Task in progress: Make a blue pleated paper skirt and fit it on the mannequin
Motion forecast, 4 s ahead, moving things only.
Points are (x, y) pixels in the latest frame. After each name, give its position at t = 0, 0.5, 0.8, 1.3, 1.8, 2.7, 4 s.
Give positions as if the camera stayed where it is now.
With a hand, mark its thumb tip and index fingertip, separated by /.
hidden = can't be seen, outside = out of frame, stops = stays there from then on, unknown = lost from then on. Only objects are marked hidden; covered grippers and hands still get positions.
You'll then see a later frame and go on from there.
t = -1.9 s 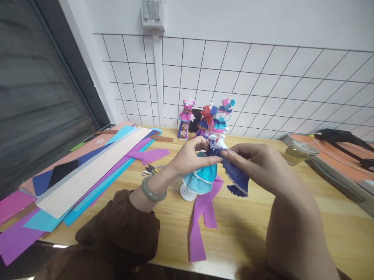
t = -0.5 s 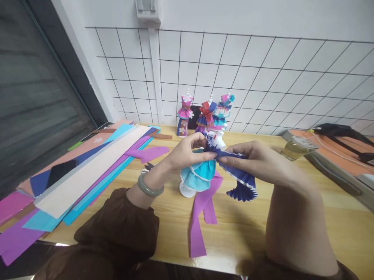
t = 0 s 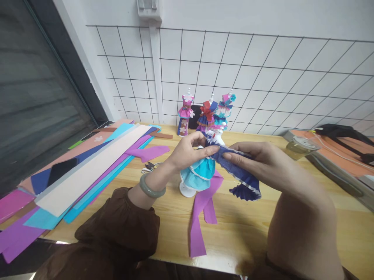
left hand: (220, 149)/(206, 149) (221, 152)/(208, 148) (221, 151)/(209, 148) (221, 153)/(210, 149) (220, 157)/(210, 149) (217, 153)/(208, 148) (222, 158)/(211, 152)
right hand: (226, 158)/(225, 164) (224, 158)/(222, 163) (227, 158)/(227, 163) (225, 155)/(230, 160) (225, 156)/(229, 147) (226, 155)/(229, 152) (226, 155)/(232, 161)

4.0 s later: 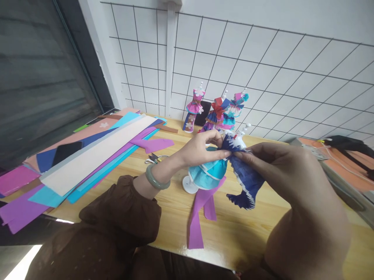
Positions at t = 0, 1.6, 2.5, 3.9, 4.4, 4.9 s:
dark blue pleated paper with white trim: (246, 173) (242, 170) (237, 161) (233, 160) (237, 161) (241, 157)
small white mannequin with turquoise tiered skirt: (209, 170) (208, 167) (206, 165) (203, 162) (210, 171) (214, 169)
left hand: (234, 156)/(221, 149) (230, 153)/(220, 144) (221, 150)/(214, 136) (218, 138)/(221, 135) (222, 142)/(221, 145) (226, 148)/(222, 142)
right hand: (238, 154)/(242, 161) (238, 163)/(238, 160) (233, 150)/(235, 160) (229, 150)/(232, 162) (232, 152)/(242, 167) (234, 149)/(244, 163)

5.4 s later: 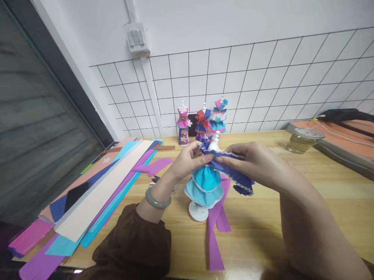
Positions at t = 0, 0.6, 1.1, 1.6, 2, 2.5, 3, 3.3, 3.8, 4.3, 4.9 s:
dark blue pleated paper with white trim: (228, 166) (227, 162) (201, 151) (195, 139) (206, 147) (204, 147) (216, 142) (215, 144) (218, 147) stops
small white mannequin with turquoise tiered skirt: (205, 182) (207, 179) (190, 172) (190, 162) (191, 165) (189, 162) (193, 169) (198, 174) (202, 178) stops
left hand: (214, 156)/(210, 150) (208, 151)/(205, 143) (186, 134)/(191, 134) (179, 130)/(184, 131) (182, 132)/(183, 127) (184, 132)/(180, 133) (196, 139)/(192, 137) (200, 141)/(198, 139) (205, 144)/(201, 144) (207, 145)/(202, 146) (209, 150)/(201, 144)
right hand: (217, 158)/(228, 169) (224, 141)/(223, 158) (230, 137)/(211, 153) (212, 155)/(211, 152) (226, 135)/(219, 135) (210, 149)/(205, 139) (221, 135)/(216, 133) (214, 144)/(221, 141) (210, 145)/(216, 133) stops

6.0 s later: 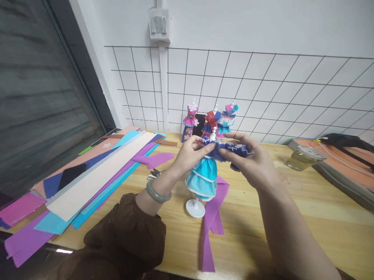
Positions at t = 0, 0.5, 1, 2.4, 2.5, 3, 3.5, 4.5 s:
left hand: (214, 146)/(207, 144) (215, 146)/(207, 145) (215, 145)/(208, 144) (215, 153)/(208, 143) (215, 152)/(208, 143) (215, 149)/(209, 144) (215, 147)/(209, 144) (216, 154)/(209, 146)
right hand: (221, 149)/(224, 137) (222, 148)/(224, 136) (220, 150)/(223, 137) (226, 155)/(226, 135) (225, 154)/(225, 135) (223, 153)/(225, 134) (223, 151)/(223, 135) (222, 154)/(223, 136)

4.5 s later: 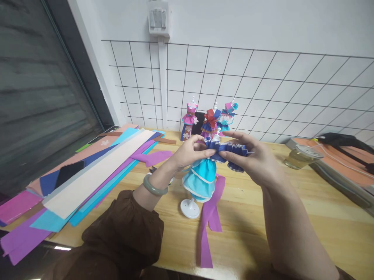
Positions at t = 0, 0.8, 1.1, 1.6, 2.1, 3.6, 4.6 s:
dark blue pleated paper with white trim: (227, 151) (227, 153) (227, 152) (226, 151) (227, 151) (229, 159) (230, 160)
right hand: (221, 152)/(223, 134) (221, 154)/(222, 135) (220, 153)/(222, 134) (220, 151)/(225, 133) (221, 152)/(225, 132) (224, 154)/(225, 153) (227, 154)/(227, 146)

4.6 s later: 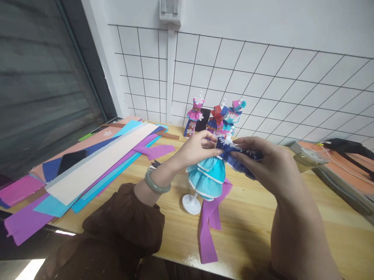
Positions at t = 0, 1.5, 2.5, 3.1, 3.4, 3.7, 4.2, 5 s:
dark blue pleated paper with white trim: (237, 158) (239, 161) (239, 159) (232, 152) (231, 153) (231, 151) (227, 148) (228, 149)
small white mannequin with turquoise tiered skirt: (208, 175) (206, 178) (206, 176) (210, 174) (208, 171) (208, 170) (208, 165) (209, 167)
left hand: (225, 154)/(218, 143) (231, 160)/(223, 145) (229, 158)/(225, 142) (223, 160)/(224, 144) (221, 162)/(223, 147) (219, 157)/(220, 146) (218, 150)/(218, 139) (218, 144)/(219, 143)
right hand: (234, 152)/(234, 144) (234, 155)/(236, 142) (238, 151)/(238, 135) (228, 154)/(230, 135) (229, 155)/(230, 136) (228, 154)/(229, 134) (229, 152)/(229, 130) (229, 153)/(230, 129)

